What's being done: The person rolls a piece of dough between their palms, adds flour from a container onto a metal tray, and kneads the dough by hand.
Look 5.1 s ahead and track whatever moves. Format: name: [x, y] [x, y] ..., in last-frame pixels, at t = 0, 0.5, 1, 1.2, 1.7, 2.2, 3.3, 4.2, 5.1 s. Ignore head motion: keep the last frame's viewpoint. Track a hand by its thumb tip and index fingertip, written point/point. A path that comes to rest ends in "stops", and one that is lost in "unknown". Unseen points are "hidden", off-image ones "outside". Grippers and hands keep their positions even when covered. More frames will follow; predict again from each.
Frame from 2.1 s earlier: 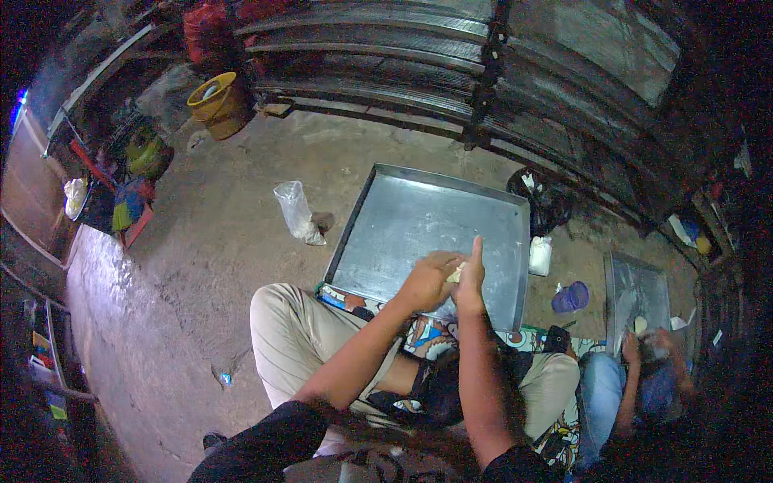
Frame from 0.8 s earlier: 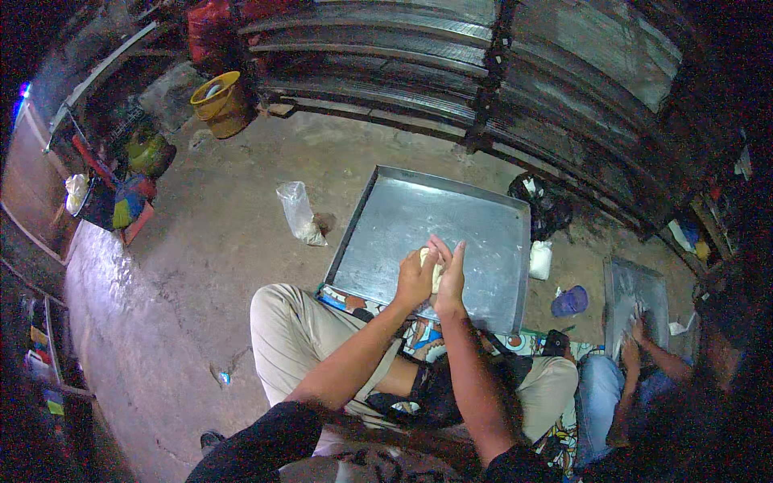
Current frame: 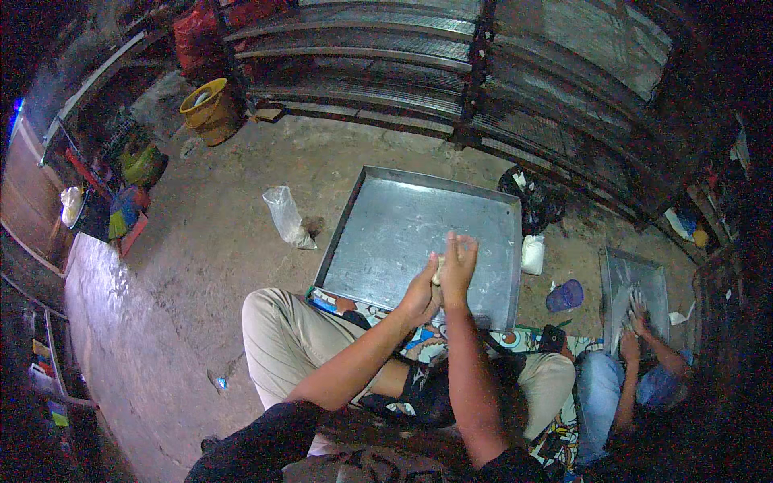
pale dough ball: [438, 270] [420, 261] [456, 271] [424, 258] [416, 272] [433, 279] [435, 280] [405, 265] [434, 274]
left hand: [427, 255]/[452, 257] [431, 255]/[434, 240] [463, 293]/[458, 245] [438, 268]/[433, 243] [401, 243]/[420, 258] [422, 255]/[452, 259] [440, 292]/[439, 250] [405, 245]/[413, 258] [421, 251]/[453, 264]
right hand: [452, 236]/[453, 239] [447, 242]/[432, 235] [480, 235]/[457, 241] [452, 238]/[423, 243] [437, 247]/[422, 240] [450, 242]/[436, 264] [436, 241]/[430, 264] [429, 247]/[420, 242] [450, 237]/[440, 254]

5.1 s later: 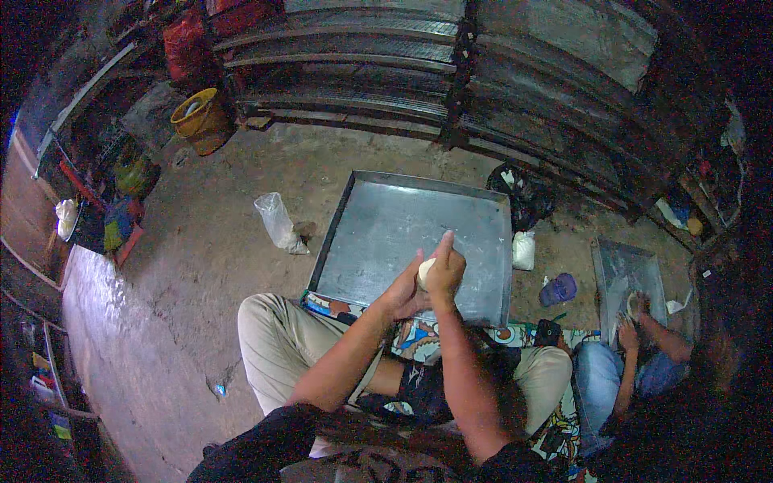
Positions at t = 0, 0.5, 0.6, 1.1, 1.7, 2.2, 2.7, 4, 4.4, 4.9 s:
pale dough ball: [426, 273] [400, 270] [405, 268] [423, 269] [421, 275] [413, 264] [422, 279] [421, 271] [409, 270] [392, 264]
left hand: [412, 251]/[444, 263] [410, 256]/[415, 255] [416, 258]/[414, 255] [417, 254]/[410, 232] [415, 254]/[430, 260] [414, 251]/[413, 255] [415, 254]/[421, 239] [405, 258]/[421, 247] [421, 263]/[415, 255] [369, 250]/[399, 254]
right hand: [441, 236]/[432, 254] [405, 251]/[406, 238] [412, 249]/[406, 241] [441, 244]/[415, 255] [427, 244]/[436, 240] [429, 248]/[404, 253] [424, 241]/[417, 255] [435, 238]/[426, 256] [437, 242]/[411, 244] [407, 251]/[393, 245]

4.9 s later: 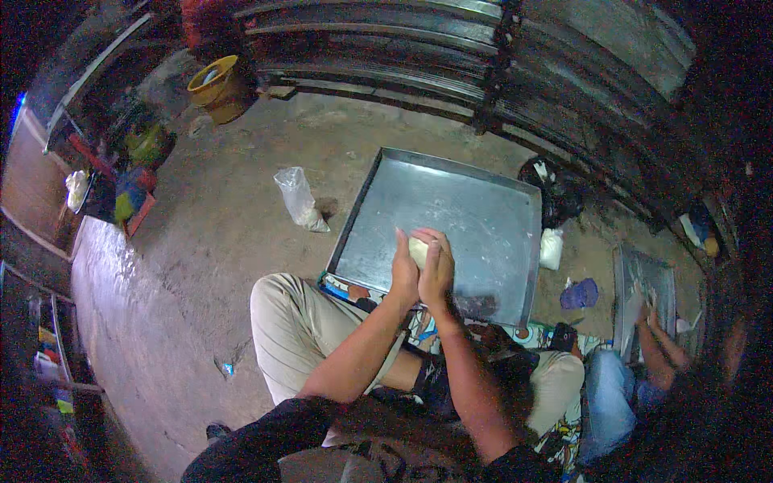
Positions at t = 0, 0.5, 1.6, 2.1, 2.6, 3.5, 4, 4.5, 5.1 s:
pale dough ball: [419, 251] [447, 260] [434, 257] [433, 260] [432, 263] [450, 258] [441, 253] [425, 241] [413, 242]
left hand: [396, 234]/[426, 241] [436, 239]/[471, 251] [432, 237]/[434, 240] [432, 242]/[453, 241] [417, 235]/[440, 251] [460, 279]/[454, 229] [443, 251]/[441, 240] [420, 229]/[426, 220] [404, 227]/[418, 231]
right hand: [438, 241]/[423, 232] [464, 228]/[455, 247] [453, 239]/[438, 232] [442, 233]/[441, 247] [445, 236]/[462, 222] [460, 228]/[445, 236] [463, 229]/[438, 230] [430, 244]/[426, 238] [425, 243]/[422, 244]

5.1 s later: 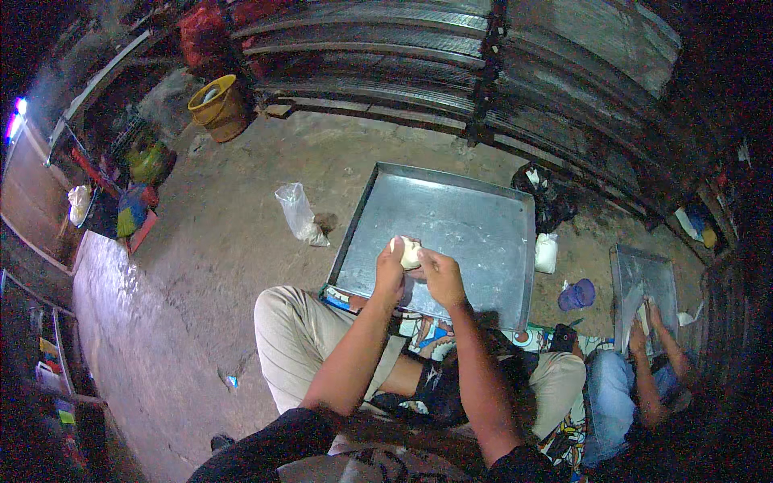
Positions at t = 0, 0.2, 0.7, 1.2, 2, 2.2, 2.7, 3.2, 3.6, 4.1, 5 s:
pale dough ball: [408, 252] [417, 261] [426, 257] [417, 267] [442, 260] [421, 254] [428, 257] [428, 243] [429, 249] [417, 254] [444, 257]
left hand: [400, 238]/[413, 242] [407, 239]/[425, 248] [439, 262]/[436, 247] [405, 242]/[423, 254] [455, 278]/[444, 244] [427, 248]/[429, 245] [417, 241]/[426, 254] [421, 244]/[429, 245] [413, 238]/[431, 241] [414, 237]/[420, 248] [449, 263]/[442, 246]
right hand: [420, 253]/[418, 255] [420, 255]/[419, 258] [438, 248]/[436, 261] [427, 257]/[412, 263] [446, 252]/[438, 259] [432, 250]/[422, 257] [428, 254]/[433, 258] [431, 245]/[430, 250] [427, 249]/[428, 249] [419, 255]/[429, 259] [459, 241]/[444, 255]

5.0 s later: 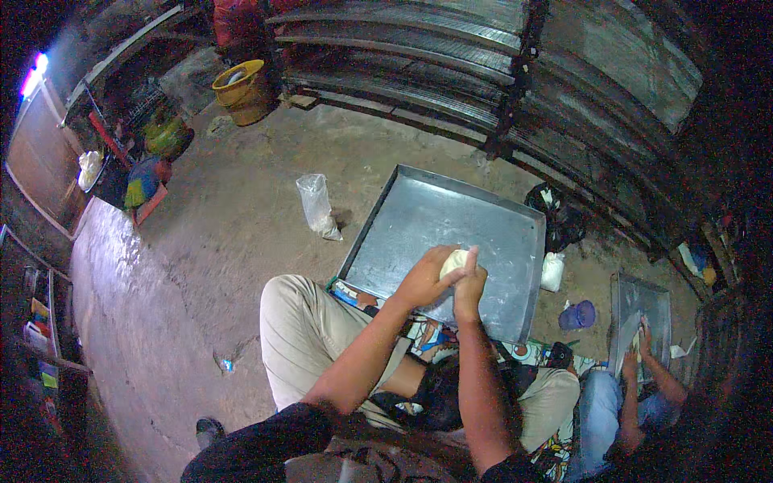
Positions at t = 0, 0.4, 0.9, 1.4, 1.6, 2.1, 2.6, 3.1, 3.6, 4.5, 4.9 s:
pale dough ball: [455, 263] [451, 275] [455, 277] [454, 277] [425, 262] [410, 256] [432, 271] [435, 280] [452, 282] [435, 268] [440, 276]
left hand: [462, 269]/[455, 252] [459, 286]/[445, 284] [461, 286]/[453, 282] [440, 260]/[449, 280] [408, 249]/[422, 265] [424, 247]/[422, 245] [441, 250]/[443, 268] [417, 249]/[456, 263] [460, 271]/[470, 273] [426, 253]/[447, 257] [442, 256]/[441, 246]
right hand: [472, 250]/[454, 262] [475, 253]/[463, 275] [480, 244]/[458, 265] [485, 249]/[470, 256] [447, 251]/[443, 250] [429, 265]/[446, 244] [476, 248]/[476, 246] [448, 256]/[442, 260] [470, 247]/[463, 260] [445, 250]/[452, 244] [453, 253]/[432, 266]

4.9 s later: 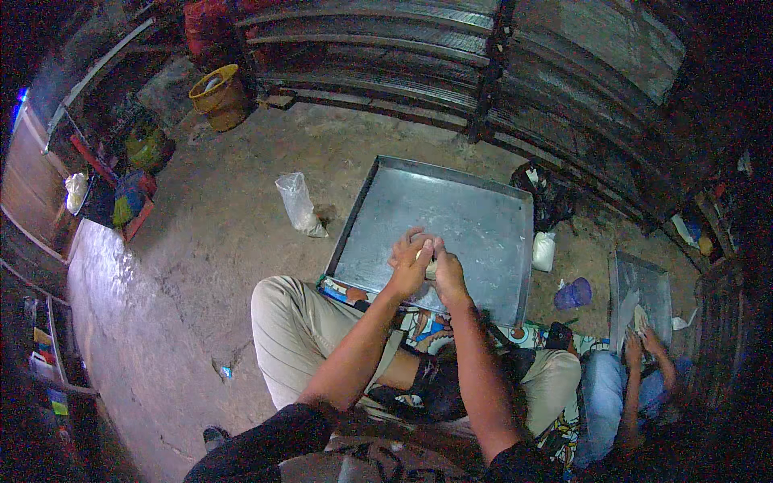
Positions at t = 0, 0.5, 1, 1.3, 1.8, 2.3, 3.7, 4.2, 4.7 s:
pale dough ball: [430, 264] [440, 265] [423, 262] [434, 263] [439, 268] [423, 269] [366, 243] stops
clear plastic bag with some flour: [300, 205] [300, 205] [300, 205] [300, 205] [300, 205] [300, 205] [306, 212] [399, 219] [462, 267]
left hand: [430, 245]/[429, 235] [422, 239]/[460, 248] [430, 247]/[428, 250] [434, 247]/[432, 236] [425, 243]/[437, 232] [412, 238]/[427, 255] [305, 216]/[297, 223] [386, 208]/[400, 216] [455, 274]/[458, 272]
right hand: [441, 240]/[422, 255] [452, 232]/[445, 248] [422, 245]/[427, 237] [446, 239]/[433, 248] [456, 232]/[438, 248] [446, 241]/[453, 229] [411, 280]/[419, 275] [416, 261]/[447, 217] [465, 271]/[468, 275]

